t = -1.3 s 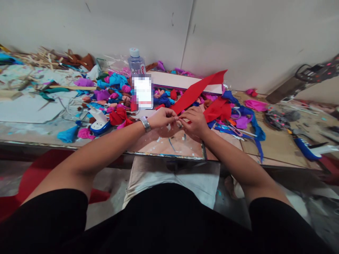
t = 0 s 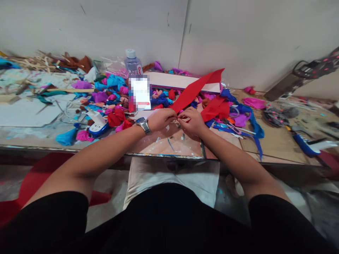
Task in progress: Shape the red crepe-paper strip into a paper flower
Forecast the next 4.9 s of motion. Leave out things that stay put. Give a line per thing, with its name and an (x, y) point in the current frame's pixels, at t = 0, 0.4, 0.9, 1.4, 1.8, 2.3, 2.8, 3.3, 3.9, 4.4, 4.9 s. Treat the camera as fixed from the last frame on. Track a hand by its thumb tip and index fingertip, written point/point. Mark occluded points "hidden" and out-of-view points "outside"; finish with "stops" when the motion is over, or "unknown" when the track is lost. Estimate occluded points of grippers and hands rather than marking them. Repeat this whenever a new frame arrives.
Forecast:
left hand: (175, 119)/(175, 120) (177, 118)/(174, 122) (176, 118)/(175, 120) (181, 117)/(174, 127) (178, 122)/(173, 126) (177, 120)/(175, 123) (181, 119)/(174, 125) (179, 119)/(175, 124) stops

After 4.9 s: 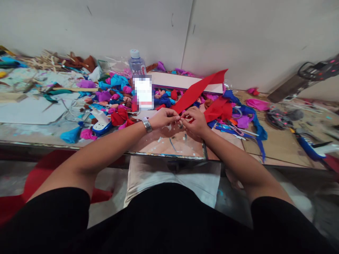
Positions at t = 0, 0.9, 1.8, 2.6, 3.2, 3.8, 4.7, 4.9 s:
red crepe-paper strip with a rolled end: (215, 110) (215, 110) (215, 110) (215, 110) (216, 110) (213, 109) (208, 106) (209, 105)
left hand: (184, 119)/(178, 122) (182, 122)/(178, 124) (180, 118)/(178, 119) (181, 117)/(179, 118) (181, 118)/(178, 118) (179, 121)/(176, 121) (176, 116)/(174, 117) (177, 114)/(175, 117)

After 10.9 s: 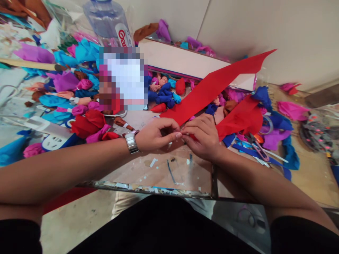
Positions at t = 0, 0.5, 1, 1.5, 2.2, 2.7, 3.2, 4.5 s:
left hand: (183, 135)/(178, 136) (181, 132)/(178, 134) (183, 133)/(180, 135) (184, 133)/(179, 132) (184, 134)/(180, 136) (182, 132)/(180, 135) (182, 130)/(179, 132) (180, 128)/(183, 130)

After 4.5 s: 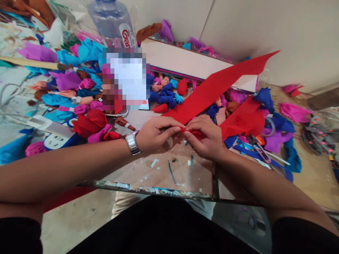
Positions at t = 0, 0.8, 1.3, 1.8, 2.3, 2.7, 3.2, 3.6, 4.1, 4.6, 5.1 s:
red crepe-paper strip with a rolled end: (238, 122) (238, 122) (239, 122) (238, 122) (238, 122) (238, 122) (240, 122) (239, 123) (236, 125) (233, 128) (223, 130)
right hand: (184, 134)/(186, 132) (184, 134)/(183, 132) (183, 132)/(183, 128) (183, 132)/(182, 128) (183, 134)/(185, 129) (183, 132)/(185, 129) (184, 131)/(185, 128) (184, 131)/(187, 130) (183, 133)/(184, 128) stops

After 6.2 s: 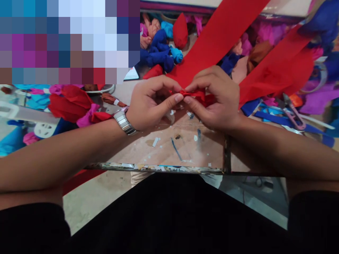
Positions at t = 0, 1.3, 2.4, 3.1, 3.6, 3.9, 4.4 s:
left hand: (185, 98)/(181, 93) (184, 101)/(191, 95) (184, 104)/(186, 96) (182, 95)/(181, 92) (184, 100)/(185, 97) (186, 107)/(183, 102) (185, 105)/(184, 96)

